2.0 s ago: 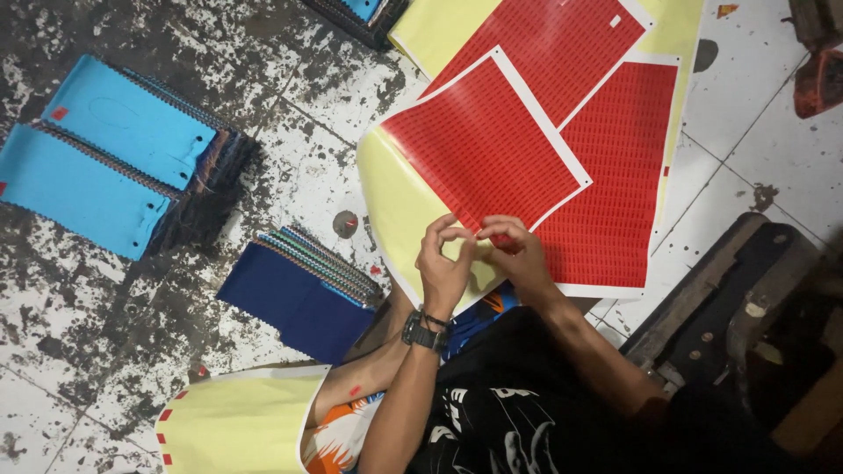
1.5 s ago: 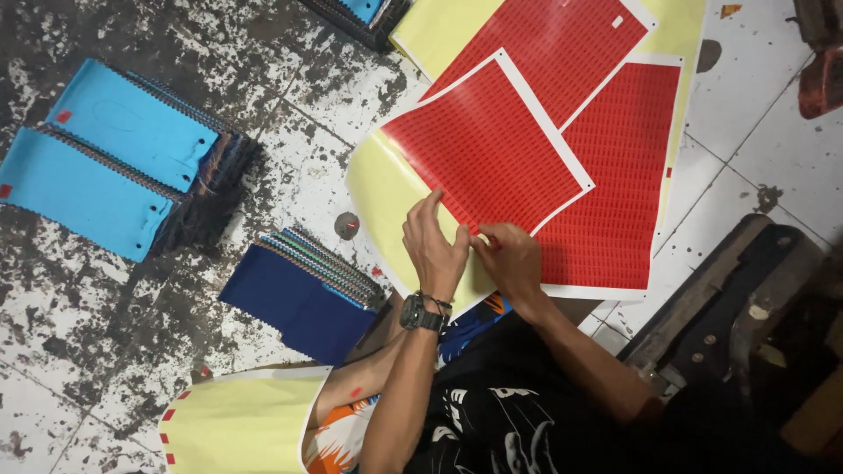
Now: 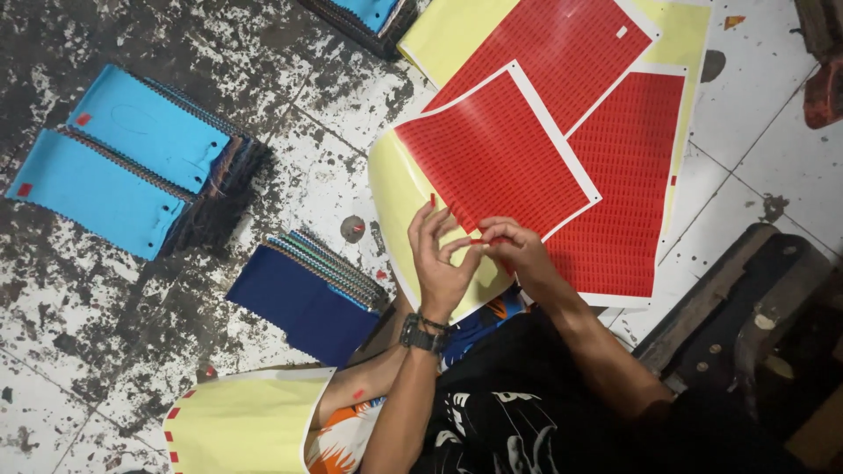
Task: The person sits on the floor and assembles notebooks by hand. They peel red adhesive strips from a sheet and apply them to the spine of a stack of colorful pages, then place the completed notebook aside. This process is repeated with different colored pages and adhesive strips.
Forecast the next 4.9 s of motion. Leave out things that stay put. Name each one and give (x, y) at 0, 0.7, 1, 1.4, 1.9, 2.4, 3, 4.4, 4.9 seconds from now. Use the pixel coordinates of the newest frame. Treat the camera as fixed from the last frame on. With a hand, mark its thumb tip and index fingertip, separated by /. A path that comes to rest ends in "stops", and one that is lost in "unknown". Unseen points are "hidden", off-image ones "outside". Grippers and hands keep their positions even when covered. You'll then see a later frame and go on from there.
small red sticker: hidden hidden hidden hidden hidden hidden (271, 306) (246, 296) (246, 295)
left hand: (482, 246)/(446, 209) (464, 216)/(440, 176) (427, 206)/(408, 184) (452, 220)/(421, 189) (459, 219)/(429, 178) (356, 213)/(339, 201) (247, 316)/(272, 305) (260, 317)/(252, 309) (263, 318)/(247, 303)
right hand: (482, 248)/(480, 240) (469, 236)/(472, 233) (457, 252)/(462, 251) (469, 229)/(483, 211) (469, 230)/(471, 226) (404, 273)/(411, 263) (285, 297)/(277, 291) (254, 293)/(256, 291) (265, 283)/(275, 272)

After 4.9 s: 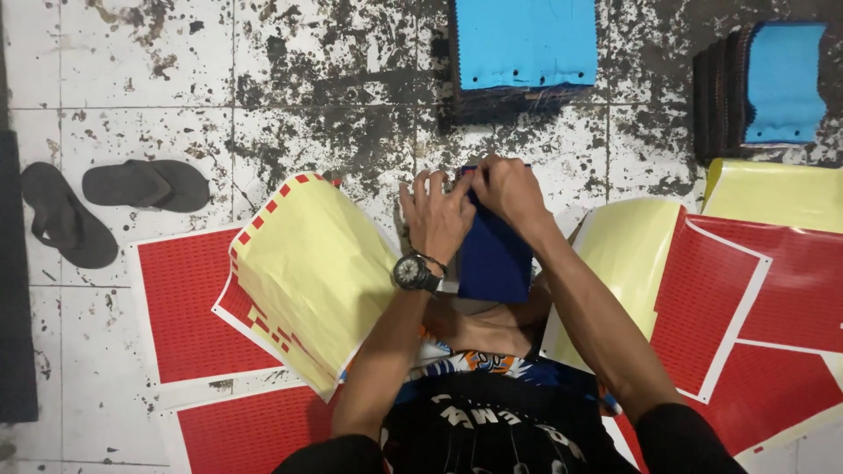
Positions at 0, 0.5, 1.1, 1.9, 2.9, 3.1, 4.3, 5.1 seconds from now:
small red sticker: hidden hidden (450, 227) hidden (434, 217) (435, 218) hidden (433, 220)
left hand: (462, 199)/(468, 178) (458, 197)/(463, 167) (455, 202)/(462, 160) (465, 191)/(467, 180) (437, 181)/(434, 154) (446, 181)/(449, 155) (462, 196)/(469, 183) (443, 182)/(443, 151)
right hand: (474, 178)/(482, 179) (482, 169)/(480, 170) (476, 190)/(476, 181) (474, 179)/(474, 177) (492, 209)/(495, 208) (479, 202)/(477, 190) (475, 187)/(488, 187) (483, 206)/(479, 195)

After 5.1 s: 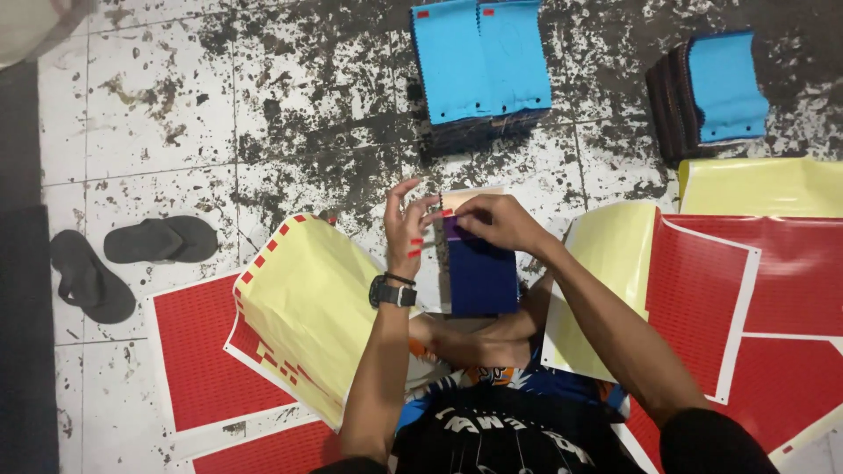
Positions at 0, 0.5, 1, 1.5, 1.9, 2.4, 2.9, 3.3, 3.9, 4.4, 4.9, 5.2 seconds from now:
small red sticker: (416, 241) hidden hidden hidden (432, 242) (450, 228) (461, 219) (450, 201) hidden hidden hidden hidden
small red sticker: (414, 253) hidden hidden hidden (430, 252) (449, 241) (444, 231) (440, 236) (434, 243) (429, 249) (456, 235) (459, 232)
left hand: (421, 205)/(419, 178) (443, 214)/(445, 211) (447, 219)/(446, 206) (447, 218)/(449, 203) (427, 209)/(430, 198) (445, 178)/(446, 174) (432, 185)/(432, 179) (450, 218)/(447, 210) (446, 218)/(447, 205) (425, 202)/(426, 197) (448, 178)/(461, 174) (444, 182)/(447, 175)
right hand: (462, 224)/(457, 214) (461, 200)/(459, 201) (459, 202)/(461, 203) (471, 195)/(467, 187) (468, 195)/(474, 199) (465, 229)/(461, 226) (468, 220)/(465, 222) (456, 203)/(455, 203) (460, 207)/(476, 200) (474, 195)/(477, 201) (463, 234)/(457, 232) (465, 235)/(462, 235)

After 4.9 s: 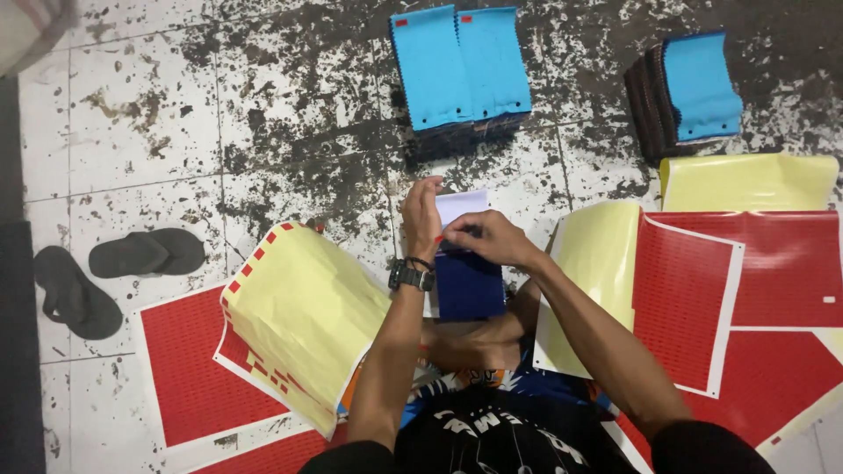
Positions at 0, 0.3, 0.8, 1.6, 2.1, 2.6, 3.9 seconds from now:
small red sticker: (439, 238) (441, 235) (444, 212) (432, 204) (435, 204) hidden hidden
left hand: (430, 183)/(443, 178) (426, 187)/(430, 180) (405, 203)/(406, 194) (427, 222)/(430, 209) (426, 218)/(429, 204) (434, 199)/(445, 199) (424, 190)/(439, 203)
right hand: (447, 237)/(441, 235) (449, 238)/(446, 238) (452, 216)/(452, 217) (441, 209)/(448, 209) (459, 200)/(461, 203) (473, 218)/(474, 221) (459, 204)/(461, 198)

